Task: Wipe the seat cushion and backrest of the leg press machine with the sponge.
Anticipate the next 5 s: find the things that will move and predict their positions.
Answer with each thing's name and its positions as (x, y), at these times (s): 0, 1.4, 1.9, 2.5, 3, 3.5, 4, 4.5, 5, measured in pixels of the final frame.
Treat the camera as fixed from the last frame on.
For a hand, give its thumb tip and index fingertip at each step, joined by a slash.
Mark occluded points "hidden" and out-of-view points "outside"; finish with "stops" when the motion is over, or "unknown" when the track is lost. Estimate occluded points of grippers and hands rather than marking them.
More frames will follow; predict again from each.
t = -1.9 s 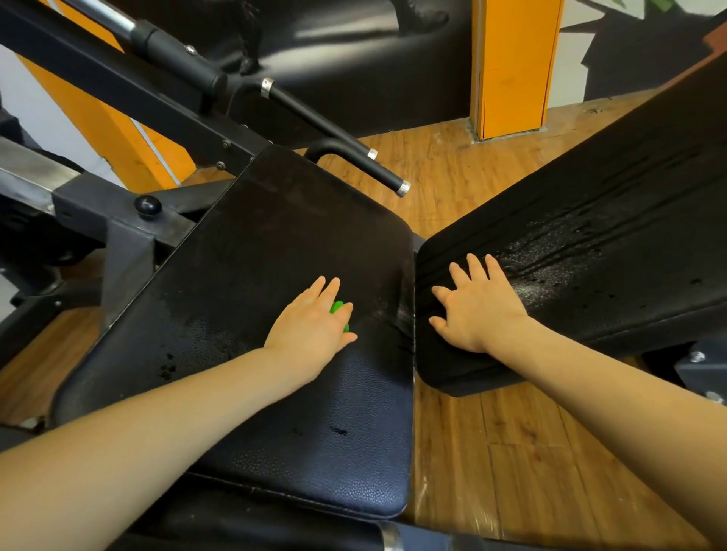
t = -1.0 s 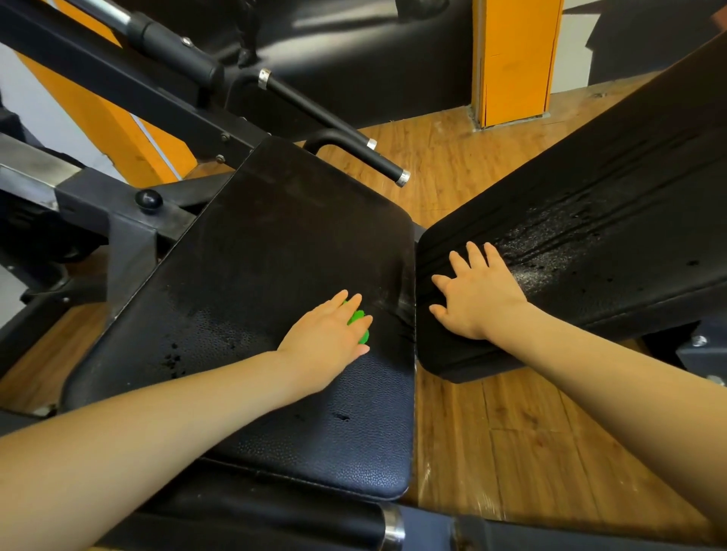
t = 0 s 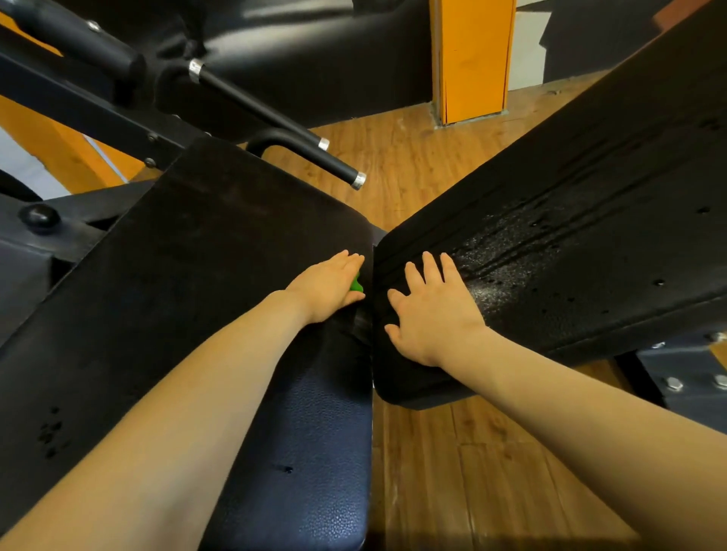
green sponge: (356, 285) (343, 346) (339, 374) (327, 383) (299, 367) (153, 322) (141, 315) (98, 361) (122, 307)
left hand: (362, 290)/(361, 250) (349, 365)/(365, 338) (343, 390)/(360, 365) (325, 398)/(346, 375) (293, 382)/(314, 359) (152, 341)/(189, 299) (140, 310)/(167, 273) (97, 374)/(130, 327) (119, 309)/(142, 269)
right hand: (384, 319)/(388, 280) (383, 319)/(390, 282) (383, 319)/(390, 282) (382, 321)/(389, 282) (381, 320)/(387, 283) (298, 314)/(303, 272) (248, 334)/(257, 297) (247, 335)/(251, 296) (246, 334)/(251, 297)

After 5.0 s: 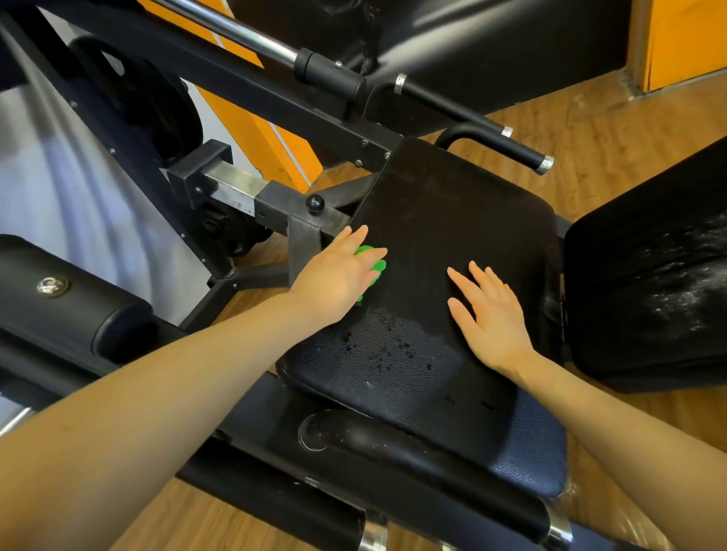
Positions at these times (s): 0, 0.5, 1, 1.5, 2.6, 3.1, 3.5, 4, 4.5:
green sponge: (371, 265) (346, 295) (357, 279) (354, 322) (378, 321) (396, 309) (402, 337) (404, 301) (408, 354)
left hand: (372, 265)/(383, 238) (345, 306)/(356, 270) (364, 286)/(373, 254) (363, 336)/(378, 293) (385, 334)/(402, 303) (401, 325)/(420, 300) (401, 357)/(427, 334) (408, 318)/(427, 292) (408, 373)/(435, 350)

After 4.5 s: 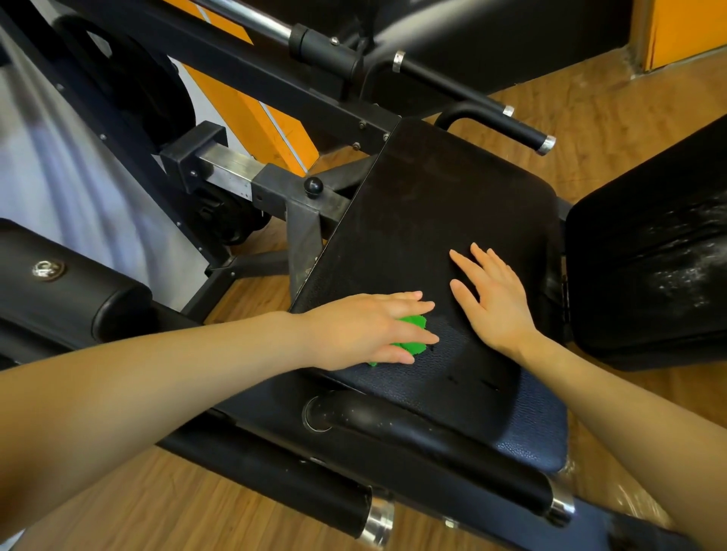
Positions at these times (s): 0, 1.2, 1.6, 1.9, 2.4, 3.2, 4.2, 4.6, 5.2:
green sponge: (411, 335) (428, 344) (403, 333) (470, 361) (482, 367) (480, 356) (490, 380) (430, 372) (475, 393)
left hand: (411, 354)/(438, 331) (429, 354)/(458, 339) (394, 345)/(408, 336) (458, 375)/(472, 362) (480, 377)/(503, 368) (484, 368)/(510, 355) (494, 390)/(518, 373) (434, 392)/(457, 373) (463, 414)/(475, 395)
right hand: (455, 279)/(454, 250) (455, 279)/(455, 249) (455, 279)/(454, 249) (465, 272)/(457, 246) stops

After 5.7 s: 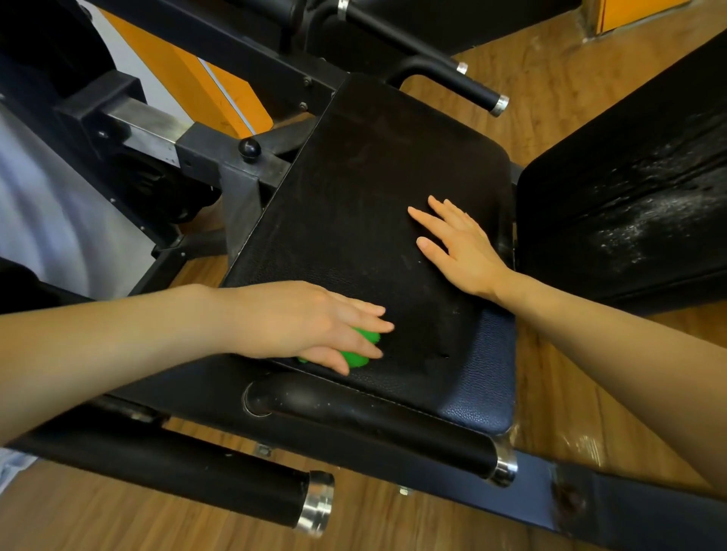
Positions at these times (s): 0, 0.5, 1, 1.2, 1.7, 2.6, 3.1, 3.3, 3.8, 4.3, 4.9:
green sponge: (359, 345) (419, 352) (435, 339) (437, 329) (446, 328) (453, 346) (480, 310) (476, 343) (478, 346) (495, 363) (511, 368)
left hand: (355, 366)/(374, 348) (405, 372)/(422, 354) (438, 347)/(457, 321) (447, 336)/(462, 309) (458, 332)/(463, 309) (458, 361)/(478, 338) (493, 317)/(496, 287) (484, 348)/(495, 322) (483, 355)/(501, 334) (500, 365)/(515, 347) (519, 380)/(535, 363)
right hand: (419, 237)/(412, 206) (419, 236)/(411, 207) (435, 231)/(422, 202) (459, 240)/(440, 209) (536, 303)/(499, 278) (537, 301)/(507, 292) stops

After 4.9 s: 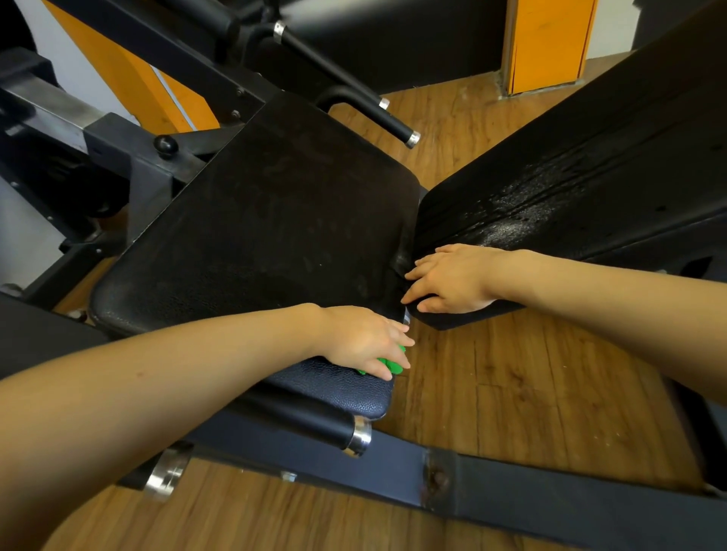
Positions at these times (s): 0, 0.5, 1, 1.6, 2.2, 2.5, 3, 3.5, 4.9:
green sponge: (392, 362) (342, 346) (391, 382) (329, 354) (363, 379) (303, 350) (300, 281) (219, 143) (279, 92)
left hand: (395, 372)/(414, 359) (339, 361)/(368, 347) (394, 390)/(417, 381) (328, 372)/(360, 358) (361, 387)/(389, 381) (299, 361)/(331, 350) (301, 287)/(325, 267) (221, 137)/(229, 118) (283, 89)/(287, 78)
right hand: (413, 304)/(396, 297) (414, 304)/(395, 297) (412, 304)/(395, 297) (413, 305)/(394, 299) (413, 304)/(395, 296) (413, 304)/(395, 297) (396, 264)/(380, 255) (300, 174)/(303, 144) (275, 133)/(288, 106)

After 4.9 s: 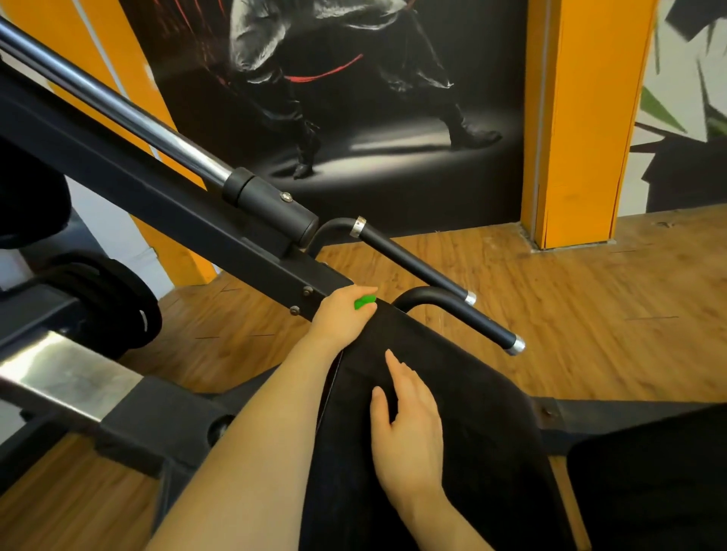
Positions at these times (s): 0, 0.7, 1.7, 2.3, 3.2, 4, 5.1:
green sponge: (363, 301) (357, 291) (367, 295) (360, 325) (349, 335) (344, 366) (344, 371)
left hand: (373, 301)/(373, 283) (364, 287)/(362, 272) (365, 293)/(367, 282) (359, 326)/(364, 302) (356, 343)/(358, 324) (347, 371)/(354, 344) (347, 370)/(344, 340)
right hand: (378, 381)/(394, 340) (375, 380)/(382, 348) (366, 380)/(376, 350) stops

